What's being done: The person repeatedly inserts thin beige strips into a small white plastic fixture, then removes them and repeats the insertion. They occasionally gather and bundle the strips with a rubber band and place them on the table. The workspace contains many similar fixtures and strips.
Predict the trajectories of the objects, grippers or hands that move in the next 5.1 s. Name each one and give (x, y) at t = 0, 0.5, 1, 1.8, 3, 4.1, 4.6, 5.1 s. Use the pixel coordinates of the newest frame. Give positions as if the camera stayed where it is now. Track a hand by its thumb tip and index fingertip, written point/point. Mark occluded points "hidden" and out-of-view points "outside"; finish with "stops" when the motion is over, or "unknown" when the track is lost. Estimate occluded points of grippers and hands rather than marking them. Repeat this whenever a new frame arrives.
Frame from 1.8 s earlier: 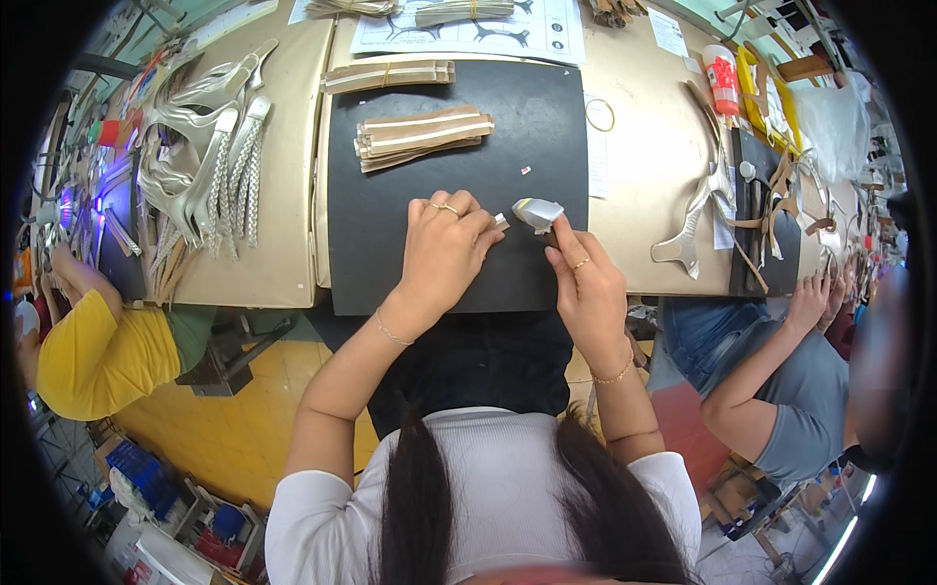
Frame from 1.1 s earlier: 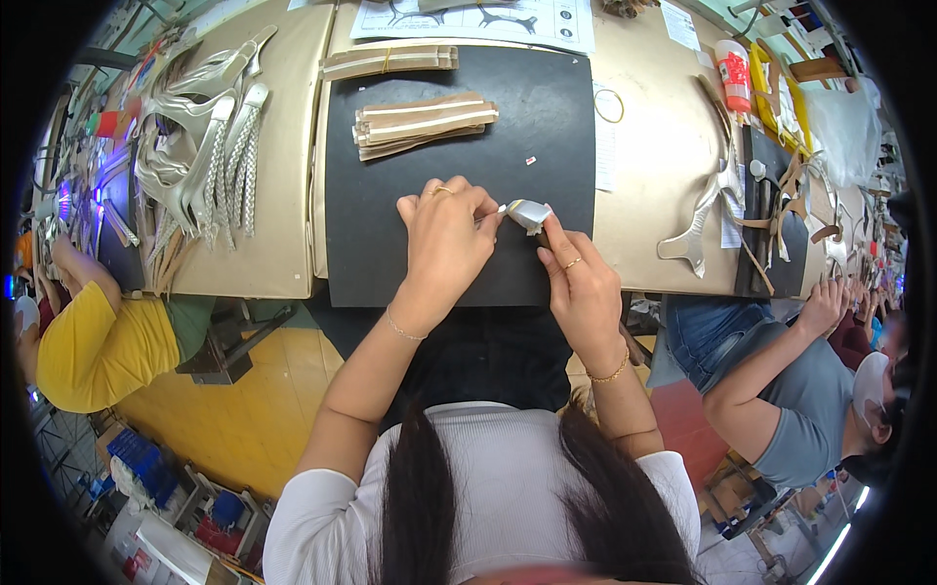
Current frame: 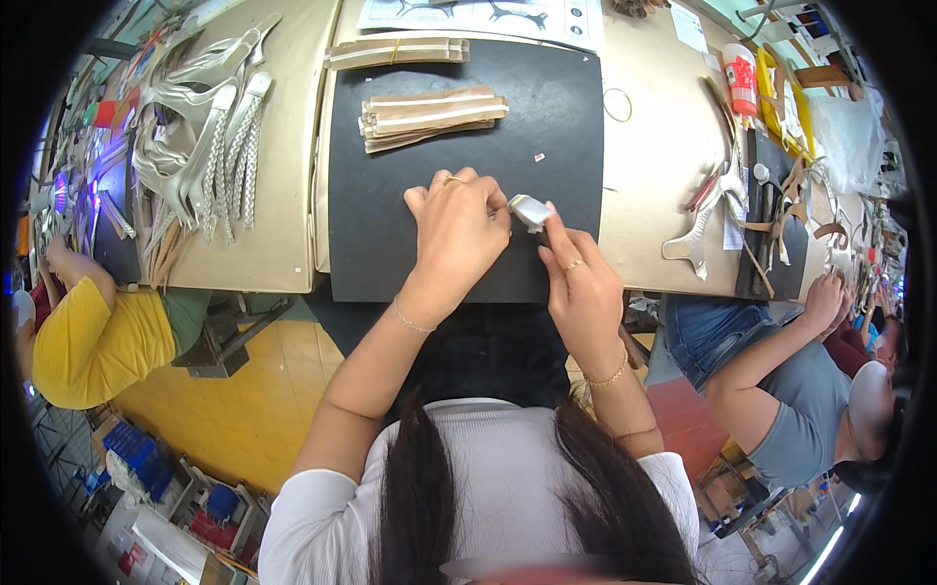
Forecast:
metal-headed hammer with wooden handle: (530, 212) (527, 208) (531, 206) (512, 212) (519, 205) (524, 202) (531, 193) (526, 195)
left hand: (497, 211)/(494, 213) (499, 225)/(491, 214) (492, 220)/(489, 214) (492, 225)/(488, 220) (500, 215)/(493, 213) (494, 219)/(490, 212) (497, 218)/(491, 217) (491, 230)/(486, 219)
right hand: (547, 249)/(550, 201) (540, 247)/(541, 199) (544, 247)/(546, 197) (533, 250)/(530, 197) (533, 243)/(535, 194) (537, 241)/(538, 193) (541, 238)/(544, 185) unknown

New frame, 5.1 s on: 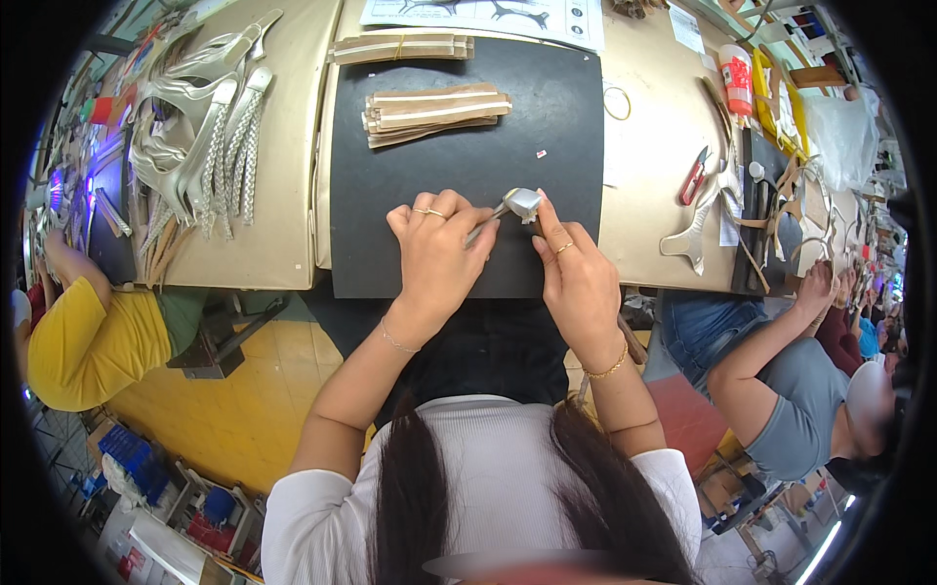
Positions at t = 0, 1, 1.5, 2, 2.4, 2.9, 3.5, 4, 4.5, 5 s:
thin beige strip: (493, 216) (483, 206) (483, 207) (482, 208) (492, 203) (505, 195) (514, 185) (513, 186) stops
left hand: (493, 226)/(488, 216) (489, 210)/(483, 211) (490, 209)/(482, 211) (488, 214)/(482, 211) (497, 208)/(491, 205) (502, 205)/(497, 201) (505, 198)/(499, 196) (507, 195)/(500, 198) (507, 201)/(502, 197) (496, 206)/(491, 203)

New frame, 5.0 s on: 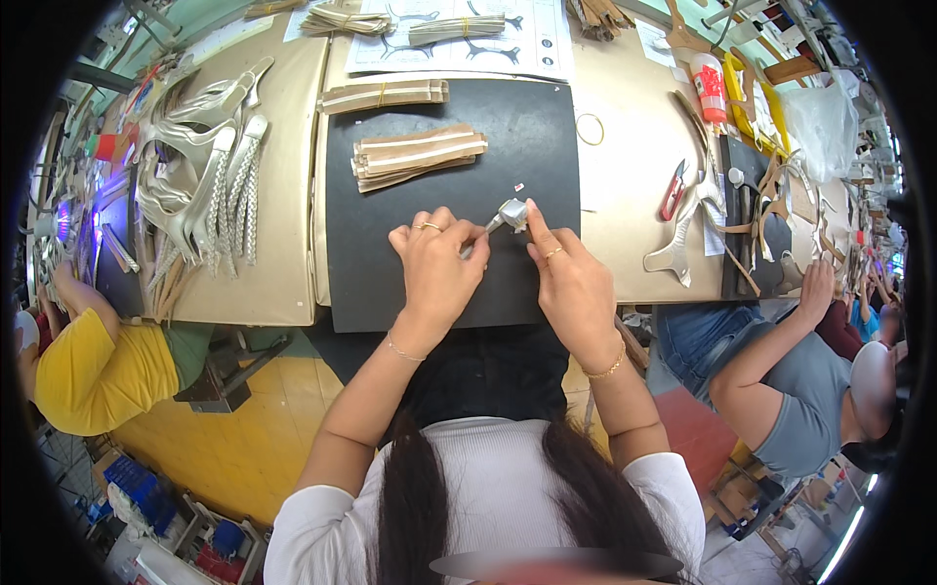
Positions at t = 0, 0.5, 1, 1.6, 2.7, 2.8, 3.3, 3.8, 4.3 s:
metal-headed hammer with wooden handle: (514, 214) (512, 221) (504, 224) (504, 221) (482, 245) (485, 242) (507, 235) (478, 247) (481, 241)
thin beige strip: (493, 225) (490, 226) (480, 238) (483, 234) (489, 223) (489, 222) (473, 238) (482, 227) (483, 226)
left hand: (482, 239)/(477, 236) (484, 239)/(479, 241) (481, 249)/(477, 242) (476, 248)/(471, 247) (468, 258)/(464, 254) (466, 260)/(462, 253) (461, 263)/(457, 261) (459, 267)/(454, 263) (453, 271)/(449, 267)
right hand: (532, 252)/(527, 204) (529, 255)/(531, 205) (521, 263)/(514, 217) (525, 260)/(518, 208) (511, 274)/(503, 224) (509, 276)/(497, 229) (514, 272)/(510, 220) (501, 281)/(487, 234) (504, 279)/(491, 230)

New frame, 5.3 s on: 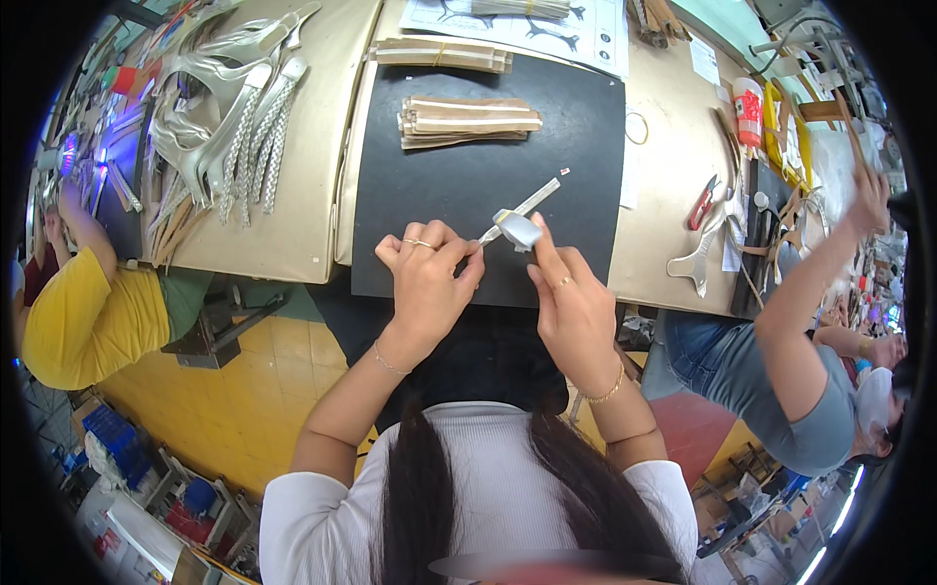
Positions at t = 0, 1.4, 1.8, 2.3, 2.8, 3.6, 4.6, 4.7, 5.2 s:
metal-headed hammer with wooden handle: (518, 230) (484, 265) (555, 240) (511, 232) (533, 218) (543, 212) (554, 206) (560, 205) (492, 197)
thin beige strip: (526, 206) (516, 217) (516, 217) (527, 207) (524, 207) (583, 167) (589, 152) stops
thin beige strip: hidden hidden hidden hidden hidden hidden (475, 181) (479, 178) (478, 223)
tan strip with white center stripe: hidden hidden hidden hidden hidden (516, 102) (507, 169) (513, 158) (484, 179)
left hand: (476, 253)/(472, 252) (448, 261)/(444, 258) (439, 237)/(435, 234) (475, 273)/(485, 248) (477, 266)/(484, 247) (486, 134)/(484, 117) (466, 194)/(456, 180) (464, 190)/(457, 183) (460, 220)/(464, 218)
right hand: (525, 271)/(522, 219) (508, 294)/(488, 243) (542, 275)/(551, 220) (535, 269)/(527, 218) (550, 251)/(551, 200) (557, 246)/(555, 198) (567, 242)/(572, 196) (567, 239)/(575, 194) (514, 233)/(505, 186)

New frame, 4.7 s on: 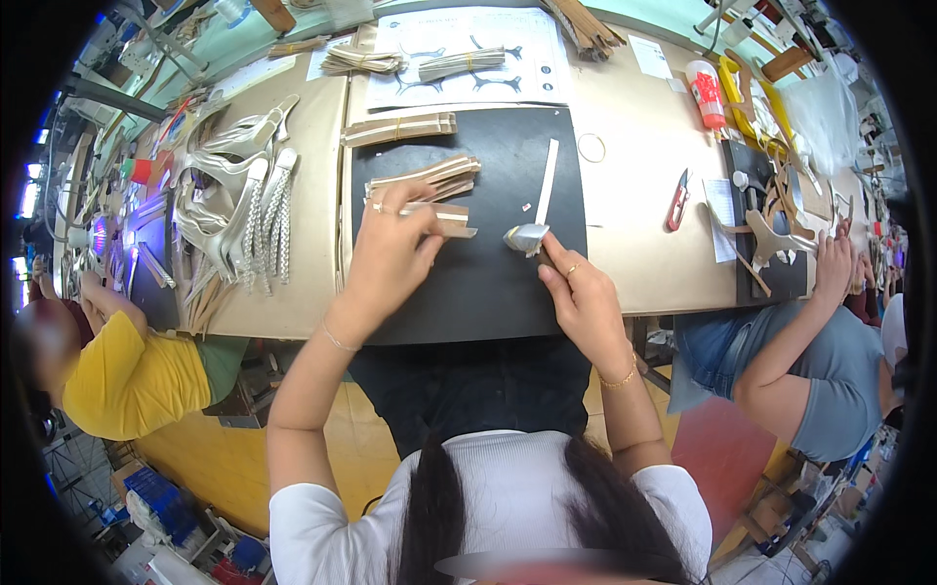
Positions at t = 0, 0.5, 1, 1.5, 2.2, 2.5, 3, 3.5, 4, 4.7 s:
metal-headed hammer with wooden handle: (527, 238) (468, 244) (497, 219) (523, 275) (513, 271) (516, 271) (517, 271) (510, 270) (521, 276) (522, 279)
thin beige strip: (451, 230) (461, 269) (476, 296) (496, 280) (497, 280) (498, 279) (499, 278) (498, 281) (498, 279) (484, 290)
left hand: (441, 243)/(432, 238) (446, 269)/(447, 267) (466, 306)/(471, 288) (478, 290)/(492, 272) (484, 299)/(492, 274) (485, 301)/(495, 274) (484, 299)/(492, 276) (485, 297)/(492, 278) (497, 289)/(489, 281) (495, 283)/(490, 282)
right hand: (541, 268)/(538, 225) (494, 272)/(477, 232) (518, 253)/(503, 210) (540, 304)/(533, 261) (531, 302)/(522, 259) (533, 303)/(524, 260) (532, 303)/(524, 258) (528, 300)/(518, 258) (536, 309)/(529, 263) (538, 312)/(531, 266)

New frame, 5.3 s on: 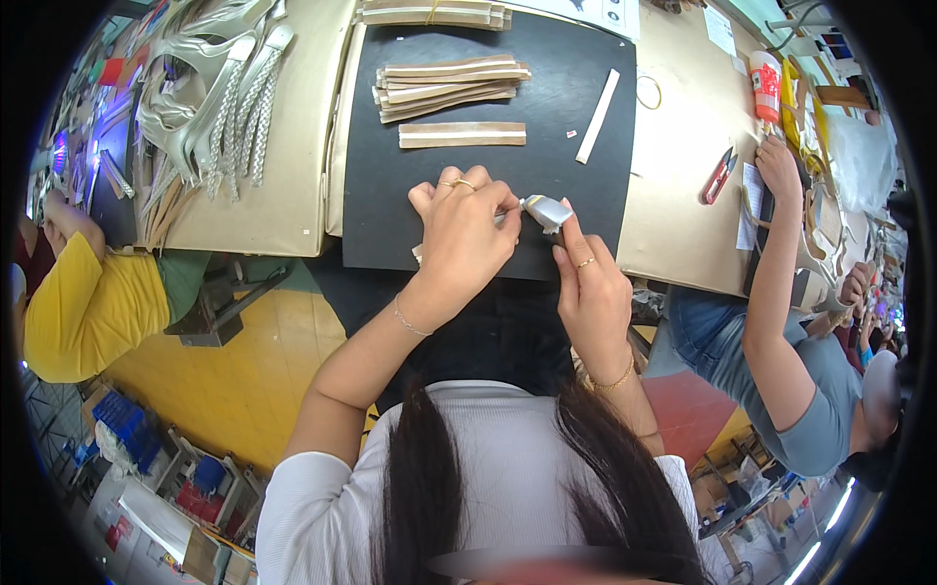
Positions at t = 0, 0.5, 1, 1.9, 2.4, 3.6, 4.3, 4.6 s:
metal-headed hammer with wooden handle: (549, 212) (576, 195) (545, 197) (539, 197) (547, 185) (550, 179) (543, 184) (541, 183)
thin beige strip: (499, 216) (504, 212) (492, 218) (498, 215) (495, 210) (507, 198) (499, 204) (499, 203)
left hand: (511, 211)/(507, 211) (515, 204)/(513, 203) (505, 213)/(500, 206) (505, 213)/(500, 214) (509, 209)/(505, 199) (520, 195)/(514, 188) (509, 199)/(506, 200) (509, 199)/(507, 203)
right hand: (558, 251)/(565, 198) (565, 235)/(578, 181) (555, 239)/(561, 186) (557, 239)/(559, 181) (559, 227)/(562, 175) (561, 221)/(565, 170) (560, 228)/(561, 172) (563, 224)/(570, 164)

